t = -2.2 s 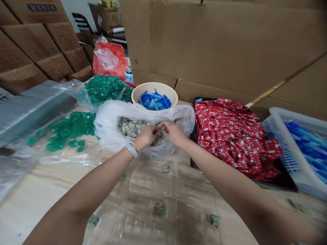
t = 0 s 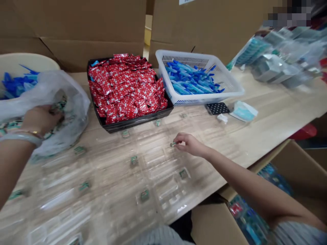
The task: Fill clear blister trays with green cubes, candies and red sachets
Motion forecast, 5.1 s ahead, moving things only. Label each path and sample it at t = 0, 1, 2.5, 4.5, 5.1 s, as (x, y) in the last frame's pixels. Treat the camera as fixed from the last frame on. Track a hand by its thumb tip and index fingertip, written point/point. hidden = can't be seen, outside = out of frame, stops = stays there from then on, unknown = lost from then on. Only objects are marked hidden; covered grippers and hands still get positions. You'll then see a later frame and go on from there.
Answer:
left hand: (63, 113)/(55, 112) (54, 123)/(59, 116) (46, 126)/(53, 119) (44, 125)/(49, 122) (46, 124)/(54, 120)

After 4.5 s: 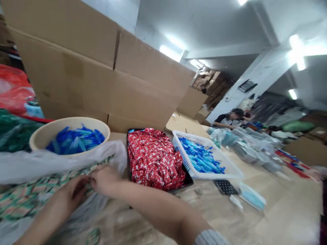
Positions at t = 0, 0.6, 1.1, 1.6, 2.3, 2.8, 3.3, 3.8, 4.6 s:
left hand: (86, 188)/(91, 184) (87, 187)/(94, 182) (75, 187)/(78, 183) (71, 188)/(74, 183) (78, 188)/(82, 184) (78, 189)/(83, 183) (77, 189)/(82, 184) (77, 193)/(84, 186) (85, 199)/(92, 192)
right hand: (90, 182)/(92, 182) (87, 186)/(89, 184) (108, 170)/(106, 171) (95, 174)/(94, 171) (99, 173)/(96, 172) (95, 171)/(92, 172) (98, 176)/(96, 176) (99, 183)/(93, 183) (99, 182)/(92, 182)

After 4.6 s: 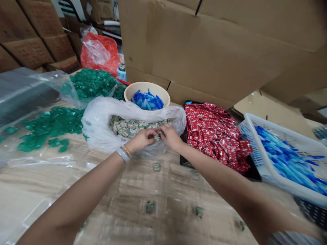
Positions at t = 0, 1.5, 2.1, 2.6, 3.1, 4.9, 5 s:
small green patterned cube: (160, 133) (209, 154) outside outside outside hidden hidden
right hand: (163, 134)/(158, 132) (222, 161)/(218, 156) outside outside outside outside outside

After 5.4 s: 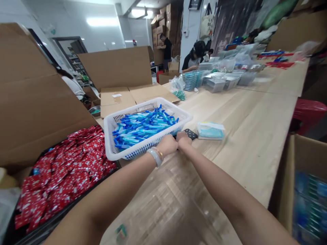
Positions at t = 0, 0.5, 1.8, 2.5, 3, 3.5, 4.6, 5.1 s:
flattened cardboard box with white label: (134, 96) (134, 96) (134, 96) (133, 95) (133, 95) (131, 63) (133, 62) (128, 66)
left hand: (175, 144)/(176, 145) (121, 155)/(125, 152) (47, 153)/(64, 155) unknown
right hand: (172, 140)/(178, 136) (190, 137)/(194, 136) (128, 147)/(138, 149) (156, 99)/(160, 95) (155, 99)/(160, 96) (64, 69)/(60, 58) (105, 36)/(98, 4) (103, 42)/(111, 30)

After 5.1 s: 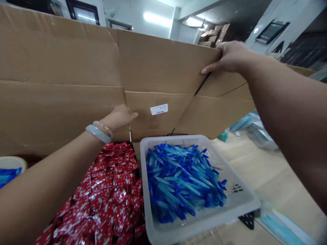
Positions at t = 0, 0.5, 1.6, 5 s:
flattened cardboard box with white label: (192, 92) (198, 93) (200, 93) (269, 58)
left hand: (137, 111)/(132, 113) (174, 133)/(173, 135) (186, 47)/(161, 44) (282, 46)/(251, 36)
right hand: (200, 74)/(213, 61) (208, 68)/(226, 58) (241, 98)/(253, 90) outside/(322, 20)

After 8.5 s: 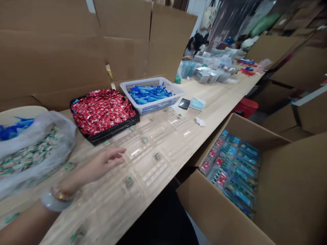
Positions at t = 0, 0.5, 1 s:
left hand: (124, 160)/(128, 152) (108, 130)/(109, 132) (77, 160)/(83, 156)

